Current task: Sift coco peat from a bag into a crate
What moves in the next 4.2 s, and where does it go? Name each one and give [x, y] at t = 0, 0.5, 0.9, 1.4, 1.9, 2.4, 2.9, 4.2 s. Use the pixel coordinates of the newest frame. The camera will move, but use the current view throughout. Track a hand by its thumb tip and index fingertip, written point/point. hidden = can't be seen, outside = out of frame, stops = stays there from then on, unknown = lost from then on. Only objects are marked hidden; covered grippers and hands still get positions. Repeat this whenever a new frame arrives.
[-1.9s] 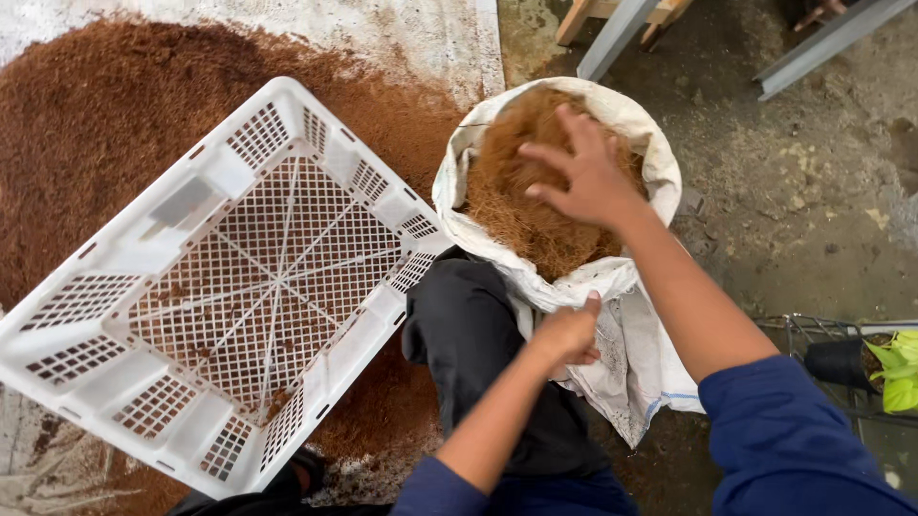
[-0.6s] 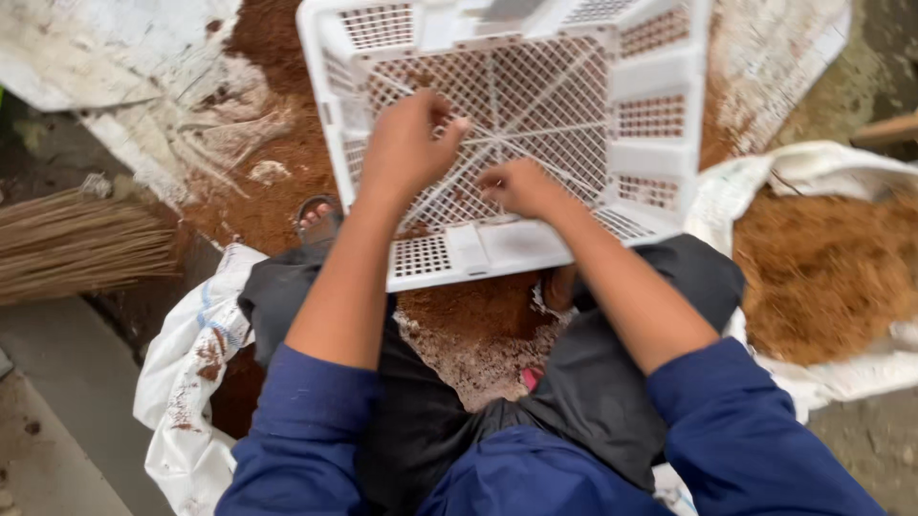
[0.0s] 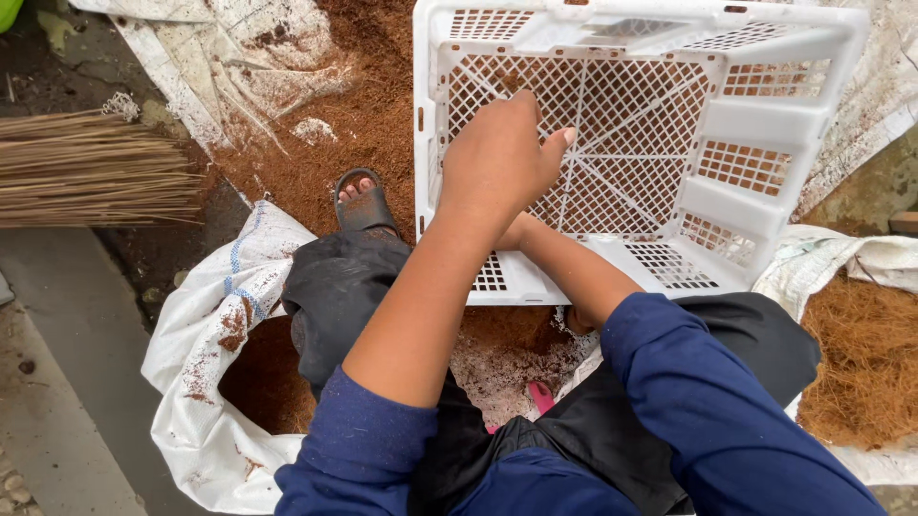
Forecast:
left hand: [571, 141]/[531, 146] [564, 142]/[530, 132] [557, 130]/[527, 122] [554, 129]/[523, 120] [549, 117]/[523, 117] [535, 113]/[506, 111] [539, 113]/[507, 111] [544, 118]/[509, 111]
right hand: [459, 240]/[447, 225] [477, 226]/[470, 208] [508, 235]/[506, 220] [491, 169]/[491, 160] [502, 114]/[503, 112] [499, 95]/[499, 56] [530, 71]/[530, 72] [505, 124]/[504, 113]

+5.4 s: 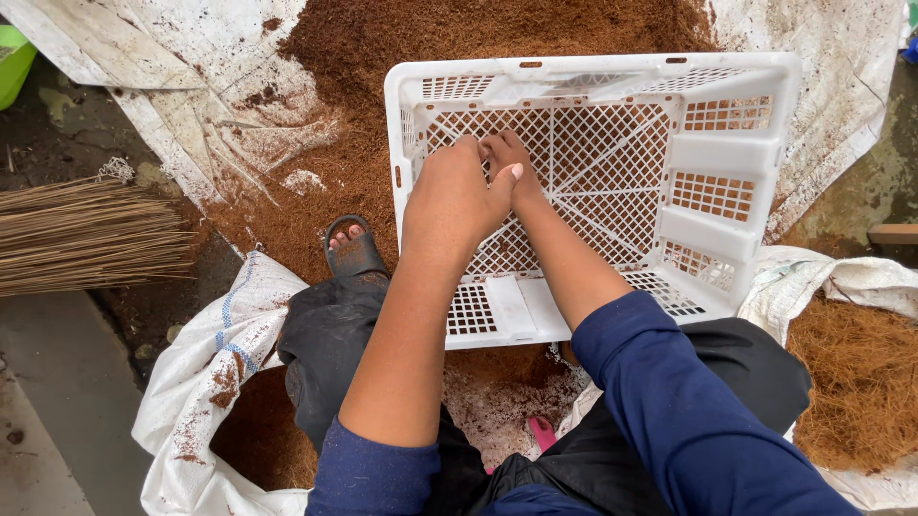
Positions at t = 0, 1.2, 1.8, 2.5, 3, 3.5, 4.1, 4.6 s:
white sack with blue stripe: [227, 398] [227, 398] [227, 398] [297, 376] [290, 391] [279, 397] [160, 382] [239, 347]
left hand: [510, 177]/[479, 172] [639, 246]/[642, 233] [450, 303]/[524, 253] [196, 467]/[158, 458] outside outside outside [46, 462]/[43, 465]
right hand: [485, 128]/[486, 131] outside [789, 347]/[777, 314] [227, 443]/[224, 426] [282, 362]/[291, 342] [268, 339]/[271, 324] [253, 328]/[256, 310] [289, 302]/[291, 273]

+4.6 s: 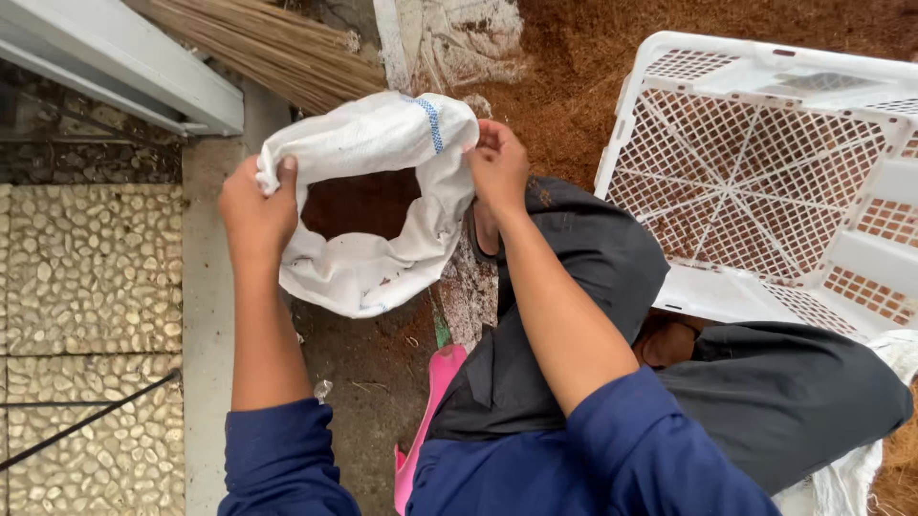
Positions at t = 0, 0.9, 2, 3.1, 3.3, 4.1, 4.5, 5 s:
white sack with blue stripe: [373, 208] [371, 228] [362, 229] [373, 233] [354, 214] [384, 219] [391, 223] [396, 198]
left hand: [286, 165]/[276, 173] [364, 229]/[308, 182] [371, 219]/[353, 166] [339, 195]/[300, 182] [374, 229]/[364, 182] [401, 307]/[399, 309] [415, 248]/[423, 236] [414, 141]/[394, 145]
right hand: [465, 151]/[477, 130] [428, 183]/[432, 182] [454, 210]/[455, 204] [429, 229]/[436, 232] [438, 221]/[437, 222] [400, 286]/[394, 278] [427, 258]/[425, 246] [438, 199]/[460, 182]

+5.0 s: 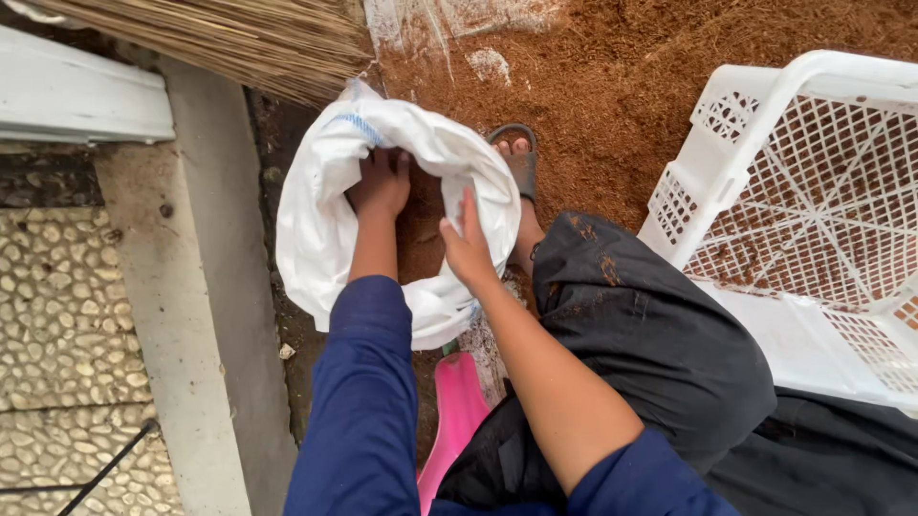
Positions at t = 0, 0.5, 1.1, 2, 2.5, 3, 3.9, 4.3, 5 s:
clump of brown coco peat: hidden hidden [421, 203] [401, 250] [416, 262] [427, 254] outside outside outside
left hand: [412, 141]/[384, 137] [416, 128]/[373, 133] [446, 215]/[414, 201] [398, 199]/[377, 201] [424, 226]/[393, 231] [448, 235]/[402, 229] outside outside outside
right hand: [446, 228]/[472, 196] [443, 240]/[465, 218] [434, 238]/[454, 217] [432, 213]/[452, 222] [435, 221]/[454, 237] [418, 219]/[418, 240] outside outside outside

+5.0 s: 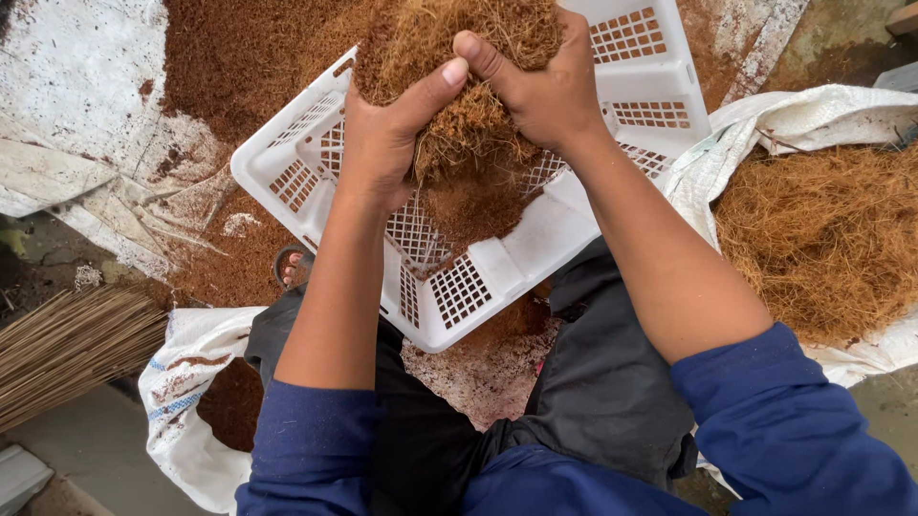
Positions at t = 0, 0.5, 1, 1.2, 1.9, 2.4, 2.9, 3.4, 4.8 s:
clump of brown coco peat: [459, 79] [457, 79] [478, 80] [478, 76] [492, 74] [477, 117] [470, 132] [460, 135] [468, 151]
left hand: [463, 80]/[443, 46] [470, 71]/[437, 32] [462, 47]/[460, 61] [457, 55]/[443, 51] [465, 104]/[376, 69] [417, 139]/[397, 131] [398, 122]/[382, 132] [474, 131]/[468, 124] [419, 173]/[379, 152]
right hand: [467, 51]/[503, 21] [483, 51]/[506, 25] [491, 82]/[498, 36] [466, 143]/[490, 41] [513, 70]/outside [572, 90]/[560, 65] [551, 67]/[563, 93] [471, 146]/[447, 100] [492, 246]/[486, 213]

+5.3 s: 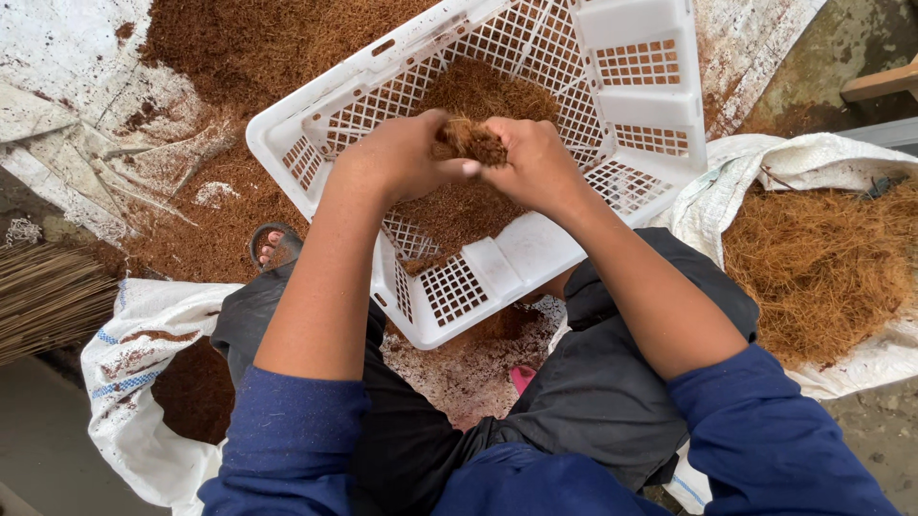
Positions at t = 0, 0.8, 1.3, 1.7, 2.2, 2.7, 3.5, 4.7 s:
clump of brown coco peat: [470, 151] [490, 154] [495, 144] [486, 151] [470, 154] [470, 159] [469, 165] [464, 166]
left hand: [476, 175]/[451, 134] [504, 134]/[510, 121] [516, 146]/[508, 107] [502, 128]/[479, 101] [441, 116]/[388, 48] [434, 141]/[389, 76] [433, 150]/[390, 93] [430, 151]/[384, 106]
right hand: [462, 164]/[478, 157] [487, 167]/[490, 131] [512, 142]/[507, 127] [500, 115]/[513, 118] [462, 210]/[484, 197] [450, 231]/[430, 216] [450, 187]/[467, 191] [445, 171]/[474, 200]

